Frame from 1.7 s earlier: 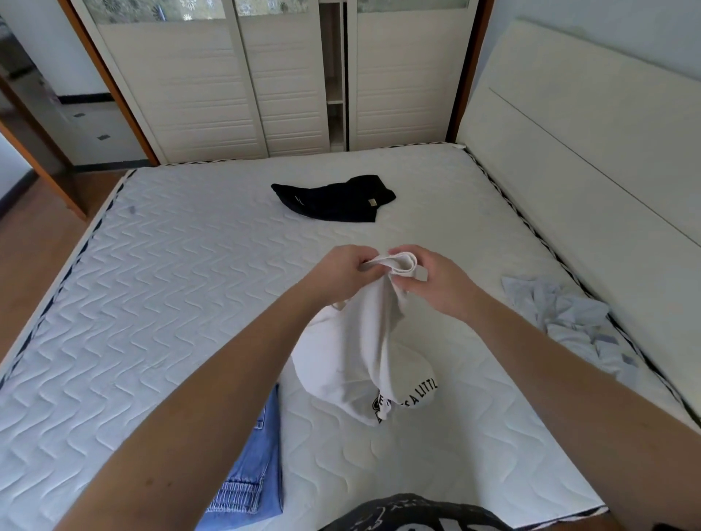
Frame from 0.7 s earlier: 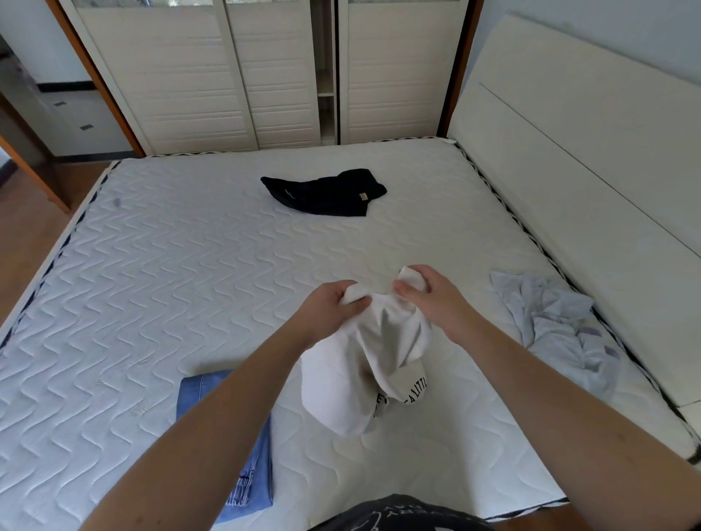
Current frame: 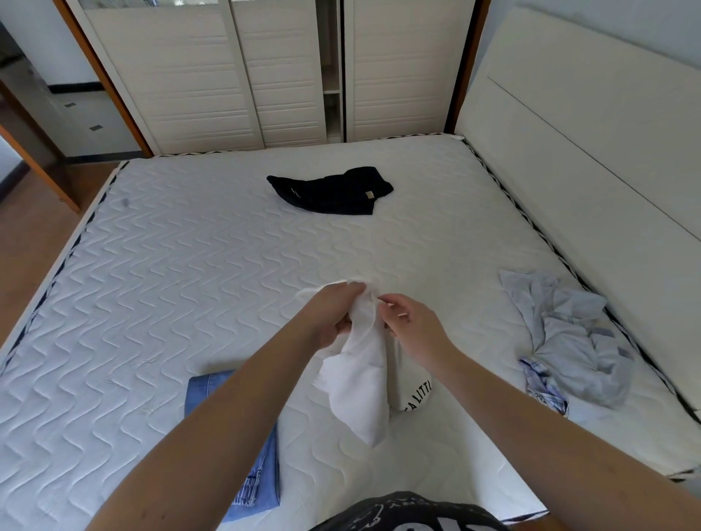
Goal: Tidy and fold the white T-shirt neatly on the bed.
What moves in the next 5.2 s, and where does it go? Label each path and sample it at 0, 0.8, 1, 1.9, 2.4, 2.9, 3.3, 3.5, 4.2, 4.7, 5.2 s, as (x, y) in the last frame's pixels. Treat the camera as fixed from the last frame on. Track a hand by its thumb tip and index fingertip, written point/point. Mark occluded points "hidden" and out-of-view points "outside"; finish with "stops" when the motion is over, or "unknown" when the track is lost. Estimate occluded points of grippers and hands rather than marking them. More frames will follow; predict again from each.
white T-shirt with black lettering: (364, 367) (365, 368) (359, 367) (362, 298) (379, 301) (407, 388) (411, 411) (403, 416) (395, 346) (406, 137) (410, 203)
left hand: (364, 288)/(372, 294) (355, 286)/(368, 286) (359, 287)/(371, 288) (235, 213)/(254, 211) (194, 243)/(207, 244) (294, 412)/(292, 417) (282, 502)/(277, 496) (285, 502)/(285, 503) (310, 330)/(316, 330) (267, 54)/(269, 55) (296, 234)/(296, 238)
right hand: (378, 304)/(375, 304) (396, 317)/(387, 346) (366, 350)/(380, 349) (495, 213)/(486, 225) (570, 238)/(571, 245) (523, 395)/(523, 398) (560, 476)/(561, 470) (556, 476)/(553, 470) (510, 324)/(506, 325) (542, 40)/(541, 47) (513, 213)/(516, 214)

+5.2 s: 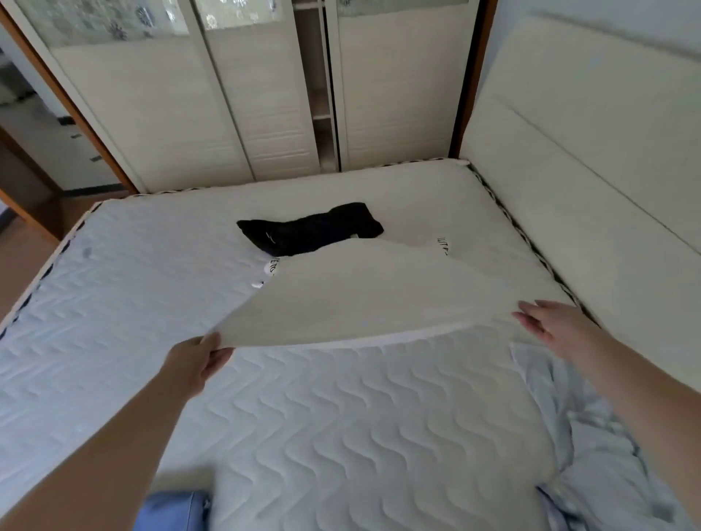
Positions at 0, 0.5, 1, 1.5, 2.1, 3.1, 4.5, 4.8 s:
white T-shirt with black lettering: (372, 290) (375, 428) (384, 479) (386, 494) (385, 489) outside (339, 510) (355, 493)
left hand: (217, 336)/(220, 338) outside outside outside outside (245, 478)/(244, 462) (236, 498)/(229, 477) (222, 443)/(217, 422)
right hand: (520, 307)/(525, 302) outside outside outside outside (319, 451)/(316, 436) (233, 425)/(223, 410) (276, 398)/(269, 386)

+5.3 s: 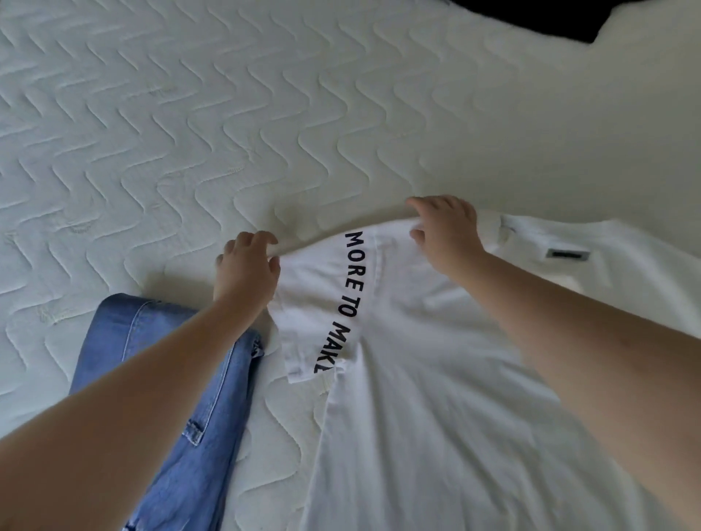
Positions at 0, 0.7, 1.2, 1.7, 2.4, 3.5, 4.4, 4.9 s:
white T-shirt with black lettering: (537, 460) (557, 481) (540, 467) (541, 434) (552, 431) (559, 430) (582, 445) (614, 470)
left hand: (272, 257)/(272, 241) (549, 284)/(558, 247) (506, 227)/(470, 229) (505, 199)/(508, 194) (527, 178)/(512, 184) outside outside outside
right hand: (417, 227)/(411, 198) outside (623, 242)/(635, 210) (620, 229)/(622, 221) (636, 248)/(649, 226) outside outside outside

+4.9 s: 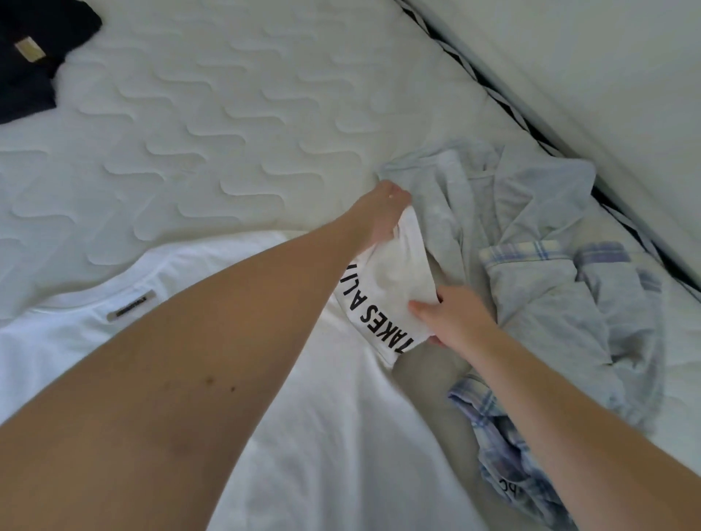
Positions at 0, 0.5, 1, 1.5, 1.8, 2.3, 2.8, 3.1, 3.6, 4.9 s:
white T-shirt with black lettering: (274, 482) (260, 480) (255, 473) (258, 475) (259, 469) (263, 493) outside outside outside outside
left hand: (405, 200)/(402, 200) (401, 236)/(403, 234) (392, 253)/(372, 235) (388, 236)/(392, 224) (385, 223)/(381, 227) (427, 247)/(424, 237) (264, 264)/(284, 255) (147, 364)/(136, 358) (156, 363)/(159, 359) (218, 437)/(213, 478)
right hand: (411, 304)/(415, 312) (446, 312)/(450, 325) (428, 314)/(433, 318) (436, 236)/(441, 252) (448, 247)/(446, 240) (410, 335)/(427, 332) (347, 340)/(353, 356) (246, 441)/(233, 404) (231, 450)/(229, 424) (301, 515)/(293, 450)

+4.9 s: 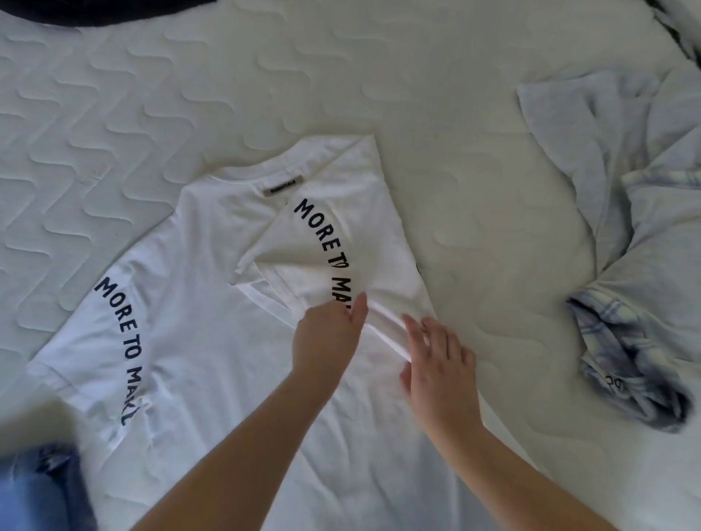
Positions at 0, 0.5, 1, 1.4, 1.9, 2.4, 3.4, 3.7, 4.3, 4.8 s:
white T-shirt with black lettering: (301, 378) (300, 384) (309, 405) (312, 421) (313, 423) (311, 422) (303, 426) (312, 407) (323, 391) (332, 384)
left hand: (361, 294)/(348, 329) (461, 369)/(447, 357) (526, 497)/(503, 459) (496, 526)/(482, 503) outside outside (262, 316)/(261, 316) (312, 234)/(303, 213) (392, 145)/(363, 148) (372, 132)/(360, 138)
right hand: (413, 374)/(413, 321) (486, 472)/(514, 469) outside/(550, 514) outside/(533, 528) outside outside (388, 345)/(390, 305) (380, 288)/(386, 245) (400, 239)/(409, 247) (409, 229)/(418, 241)

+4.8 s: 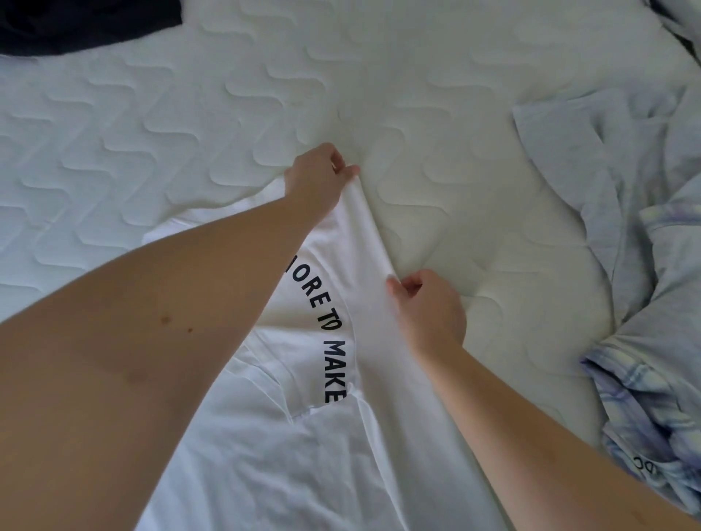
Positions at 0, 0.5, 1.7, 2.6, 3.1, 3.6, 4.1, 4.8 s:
white T-shirt with black lettering: (307, 465) (289, 468) (278, 479) (291, 482) (292, 490) (294, 491) (305, 481) (306, 477)
left hand: (352, 165)/(339, 171) (266, 220)/(263, 233) (373, 374)/(386, 333) (297, 401)/(291, 385) (305, 430)/(314, 399) (317, 410)/(317, 382) (334, 250)/(321, 234) (327, 180)/(326, 200)
right hand: (396, 274)/(406, 286) (349, 287)/(341, 260) (344, 201)/(343, 210) (355, 370)/(372, 387) (417, 357)/(414, 366) (392, 374)/(398, 372) (400, 352)/(396, 386) (398, 355)/(408, 400)

